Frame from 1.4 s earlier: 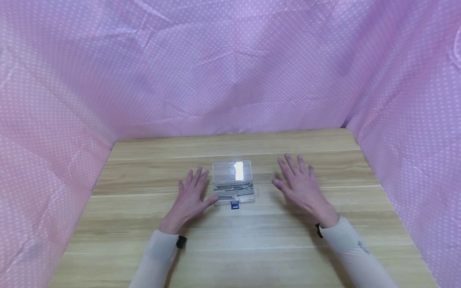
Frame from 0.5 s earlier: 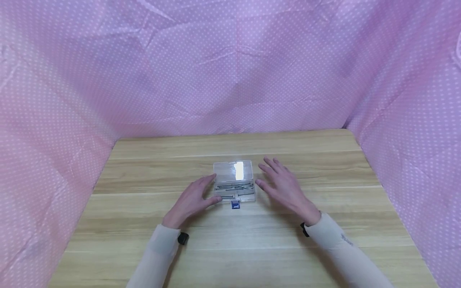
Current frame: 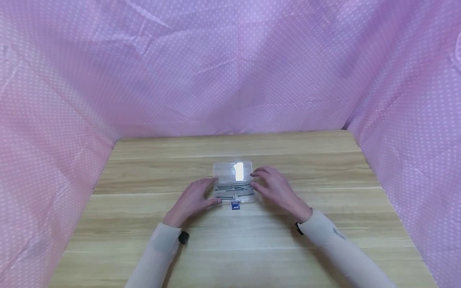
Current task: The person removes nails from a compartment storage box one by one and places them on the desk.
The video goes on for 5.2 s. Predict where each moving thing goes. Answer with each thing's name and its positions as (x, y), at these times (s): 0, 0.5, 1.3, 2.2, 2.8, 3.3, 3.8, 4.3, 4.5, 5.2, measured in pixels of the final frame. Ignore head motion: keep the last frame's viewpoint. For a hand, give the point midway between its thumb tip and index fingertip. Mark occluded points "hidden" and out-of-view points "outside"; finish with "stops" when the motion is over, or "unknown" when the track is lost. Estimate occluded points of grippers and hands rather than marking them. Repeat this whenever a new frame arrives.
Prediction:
long metal nail: hidden hidden hidden hidden hidden hidden hidden hidden (248, 183) (257, 177)
right hand: (250, 182) (245, 186) (243, 189) (243, 190) (243, 190) (244, 190) (245, 191) (245, 187) (246, 186) (255, 180)

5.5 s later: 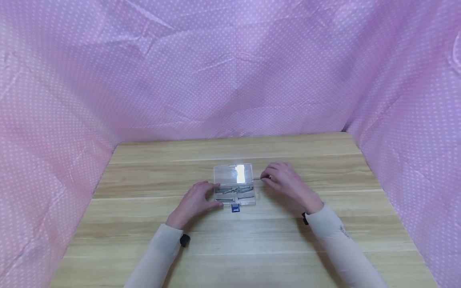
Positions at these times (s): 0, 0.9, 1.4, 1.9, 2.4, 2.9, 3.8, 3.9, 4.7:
long metal nail: (262, 178) (271, 177) (272, 177) stops
right hand: (261, 181) (272, 179) (274, 178) (273, 178) (275, 180) (274, 180) (258, 184) (255, 185) (233, 190)

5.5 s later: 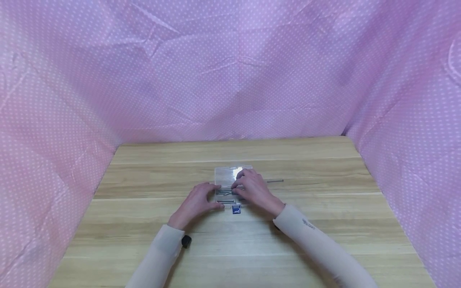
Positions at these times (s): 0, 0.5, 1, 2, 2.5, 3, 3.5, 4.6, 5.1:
right hand: (230, 192) (229, 194) (229, 195) (230, 195) (230, 195) (231, 195) (235, 191) (247, 185) (254, 185)

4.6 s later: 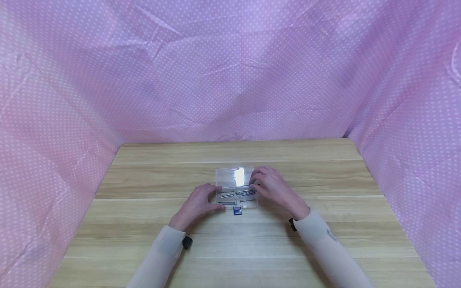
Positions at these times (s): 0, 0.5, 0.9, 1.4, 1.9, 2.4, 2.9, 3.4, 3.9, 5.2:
long metal nail: (254, 183) (259, 184) (262, 183) (267, 184) (273, 184) (276, 184) stops
right hand: (249, 187) (256, 187) (260, 186) (268, 186) (274, 187) (278, 186) (279, 185) (277, 185) (277, 185) (271, 184)

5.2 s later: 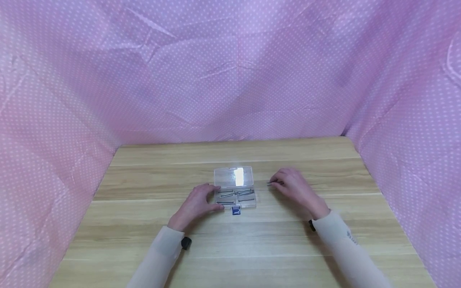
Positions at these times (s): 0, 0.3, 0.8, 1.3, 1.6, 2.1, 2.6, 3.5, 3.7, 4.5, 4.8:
right hand: (271, 185) (266, 189) (256, 193) (248, 196) (245, 195) stops

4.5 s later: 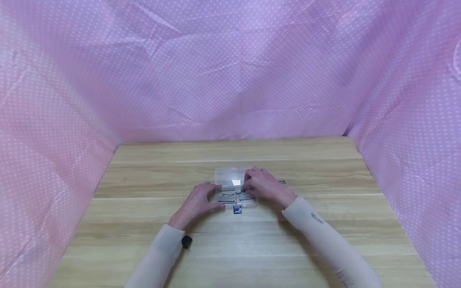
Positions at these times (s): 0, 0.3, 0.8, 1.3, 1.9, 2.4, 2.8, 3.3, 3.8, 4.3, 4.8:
long metal nail: hidden hidden hidden (249, 188) (254, 188) (260, 186) (265, 186) (271, 186) (276, 185) stops
right hand: (242, 194) (243, 195) (243, 194) (245, 191) (251, 191) (256, 190) (262, 190) (270, 189) (276, 187) stops

